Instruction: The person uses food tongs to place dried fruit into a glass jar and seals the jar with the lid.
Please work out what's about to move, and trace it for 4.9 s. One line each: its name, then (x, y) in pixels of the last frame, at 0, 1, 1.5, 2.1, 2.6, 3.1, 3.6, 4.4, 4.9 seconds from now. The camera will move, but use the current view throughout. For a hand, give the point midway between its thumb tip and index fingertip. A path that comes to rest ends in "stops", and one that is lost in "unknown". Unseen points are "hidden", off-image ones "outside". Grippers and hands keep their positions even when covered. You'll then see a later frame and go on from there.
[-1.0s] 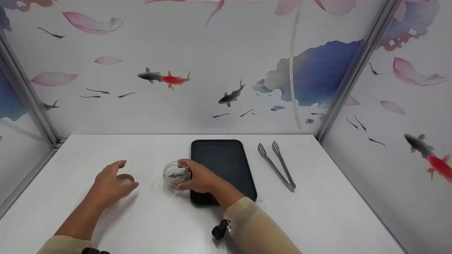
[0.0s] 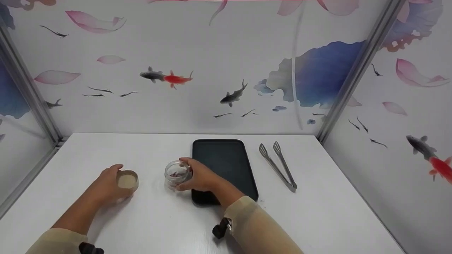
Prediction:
round beige jar lid: (127, 181) (145, 172) (149, 168) (160, 162) (166, 166) (169, 168) (169, 172) stops
left hand: (133, 178) (153, 169) (158, 165) (168, 161) (176, 163) (180, 166) (179, 172) (181, 167) (184, 167)

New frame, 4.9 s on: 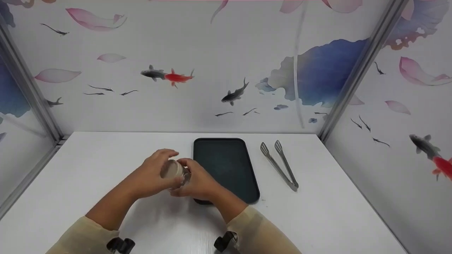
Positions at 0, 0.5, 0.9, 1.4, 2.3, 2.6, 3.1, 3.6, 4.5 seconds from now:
small clear glass jar: (184, 176) (184, 176) (184, 176) (185, 174) (185, 176) (186, 176) (185, 178) (181, 175) (175, 178)
left hand: (185, 166) (183, 172) (183, 173) (185, 170) (182, 168) (181, 169) (179, 175) (179, 167) (176, 170)

